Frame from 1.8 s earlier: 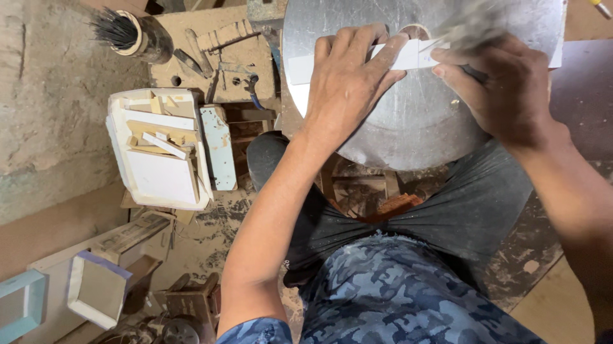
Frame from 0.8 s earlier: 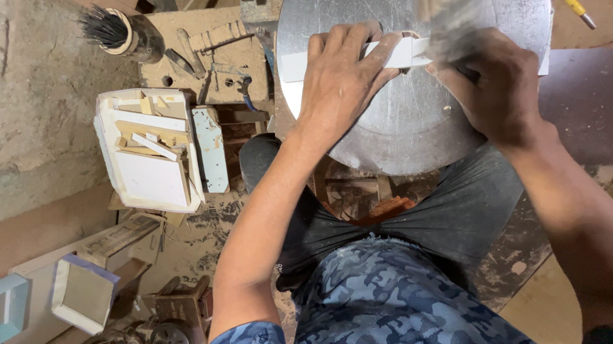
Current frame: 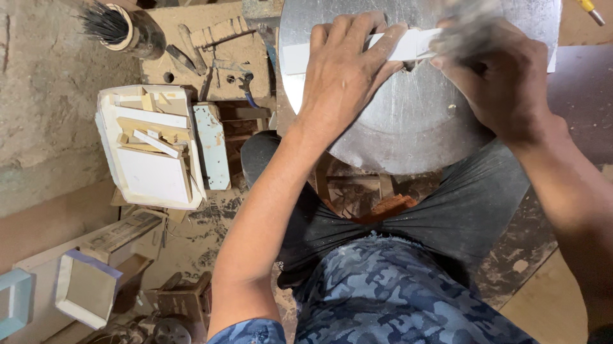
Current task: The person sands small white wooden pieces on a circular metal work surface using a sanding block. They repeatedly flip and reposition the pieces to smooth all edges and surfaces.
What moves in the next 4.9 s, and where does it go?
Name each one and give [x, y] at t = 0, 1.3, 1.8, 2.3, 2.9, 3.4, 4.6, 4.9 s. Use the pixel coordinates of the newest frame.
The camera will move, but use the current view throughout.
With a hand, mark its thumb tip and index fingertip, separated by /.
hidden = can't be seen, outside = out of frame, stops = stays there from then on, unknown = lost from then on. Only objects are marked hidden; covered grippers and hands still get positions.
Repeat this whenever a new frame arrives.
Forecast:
short white notched wooden strip: [360, 51] [188, 176] hidden hidden [140, 127] stops
long white wooden strip with pen markings: hidden hidden hidden hidden hidden [517, 56] [331, 71] [331, 53]
left hand: [402, 66]/[403, 24] [214, 135]/[198, 136] [156, 138]/[141, 143] [126, 150]/[106, 156] [238, 151]/[232, 140] [375, 179]/[380, 163] [381, 86]/[384, 46] [379, 66]/[385, 23]
right hand: [440, 54]/[446, 54] [490, 94]/[475, 96] unknown

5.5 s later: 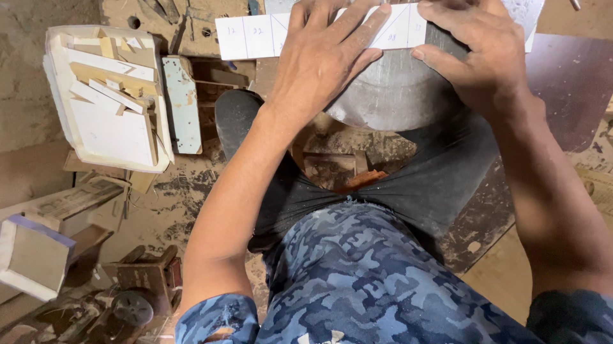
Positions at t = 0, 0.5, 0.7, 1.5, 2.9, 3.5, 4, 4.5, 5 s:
long white wooden strip with pen markings: [321, 32] [323, 31] [324, 31] [323, 31] [326, 30] [324, 27] [323, 24] [325, 20] [324, 17]
right hand: [427, 57]/[432, 18] [425, 55]/[432, 17] [424, 54]/[432, 17] [424, 55]/[432, 18] [424, 54]/[431, 18] [426, 52]/[434, 14] [424, 46]/[432, 26] [426, 48]/[435, 15] [430, 42]/[438, 16]

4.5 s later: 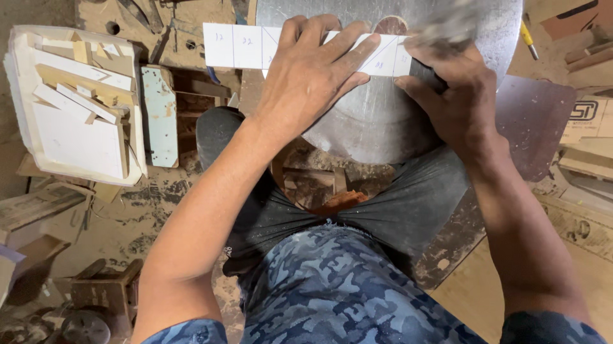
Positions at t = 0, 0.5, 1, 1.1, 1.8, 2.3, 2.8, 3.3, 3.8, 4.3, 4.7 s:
long white wooden strip with pen markings: [307, 51] [307, 48] [307, 46] [305, 46] [306, 40] [304, 38] [308, 36] [309, 36] [311, 33] [303, 31] [307, 26]
left hand: [360, 81]/[372, 36] [362, 78]/[371, 36] [362, 77]/[372, 33] [362, 77]/[372, 33] [364, 74]/[378, 38] [364, 71]/[377, 37] [366, 67]/[379, 34] [366, 65]/[378, 34] [367, 65]/[380, 32] [365, 62]/[377, 26] [362, 55]/[369, 19]
right hand: [402, 82]/[411, 53] [406, 76]/[413, 53] [402, 76]/[412, 54] [401, 78]/[412, 58] [404, 76]/[416, 45] [405, 71]/[417, 47] [406, 67]/[418, 38] [407, 67]/[418, 42] [409, 67]/[423, 47] [404, 63]/[413, 38] [402, 60]/[414, 32]

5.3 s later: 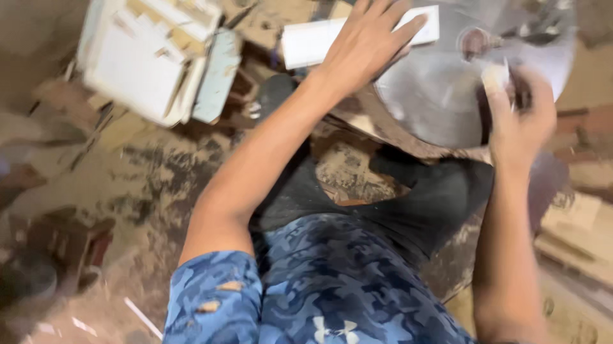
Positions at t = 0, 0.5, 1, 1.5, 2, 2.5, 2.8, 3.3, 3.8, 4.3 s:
long white wooden strip with pen markings: [360, 36] [211, 170] [310, 99] [398, 98] [425, 70] [422, 65] [422, 65] [425, 63] stops
small white wooden piece: [495, 77] [194, 58] hidden hidden hidden hidden hidden hidden hidden hidden
left hand: [403, 53]/[415, 18] [172, 143]/[189, 142] [263, 75]/[260, 63] [381, 129]/[373, 133] [438, 98]/[466, 71] [440, 95]/[466, 66] [444, 96]/[465, 66] [442, 95]/[468, 65] stops
right hand: [478, 94]/[495, 76] [207, 84]/[207, 53] [355, 140]/[364, 121] [453, 138]/[471, 118] [474, 118]/[494, 93] [474, 116]/[491, 91] [473, 113]/[493, 90] stops

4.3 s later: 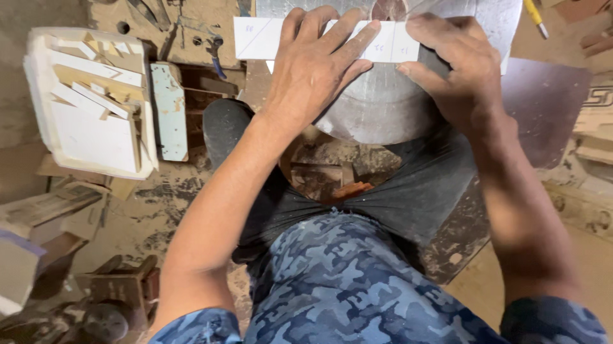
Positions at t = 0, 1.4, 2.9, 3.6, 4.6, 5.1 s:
long white wooden strip with pen markings: [327, 40] [326, 32] [328, 27] [328, 25] [331, 23] [335, 21]
left hand: [364, 66]/[373, 23] [368, 63]/[379, 16] [369, 55]/[376, 11] [372, 56]/[378, 8] [374, 52]/[378, 6] [376, 50]/[382, 5]
right hand: [407, 68]/[417, 33] [411, 62]/[419, 32] [411, 59]/[422, 32] [411, 58]/[426, 29] [413, 55]/[433, 35] [419, 58]/[430, 31]

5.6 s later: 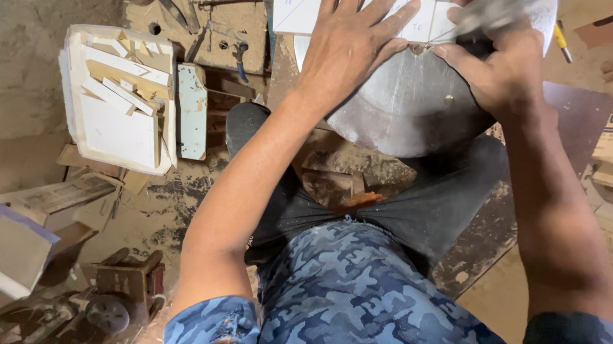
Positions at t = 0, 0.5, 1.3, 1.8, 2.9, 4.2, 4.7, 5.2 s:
long white wooden strip with pen markings: [366, 17] [205, 188] [338, 110] [370, 52] [372, 45] [376, 40] [377, 37] [379, 34]
left hand: [404, 39]/outside [198, 171]/[192, 161] [352, 129]/[365, 92] [390, 75]/[402, 36] [395, 69]/[407, 27] [398, 64]/[413, 20] stops
right hand: [450, 58]/[464, 33] [247, 165]/[244, 141] [391, 127]/[406, 95] [425, 80]/[436, 48] [434, 73]/[445, 41] [433, 69]/[446, 40] [434, 68]/[446, 39] [434, 63]/[448, 38]

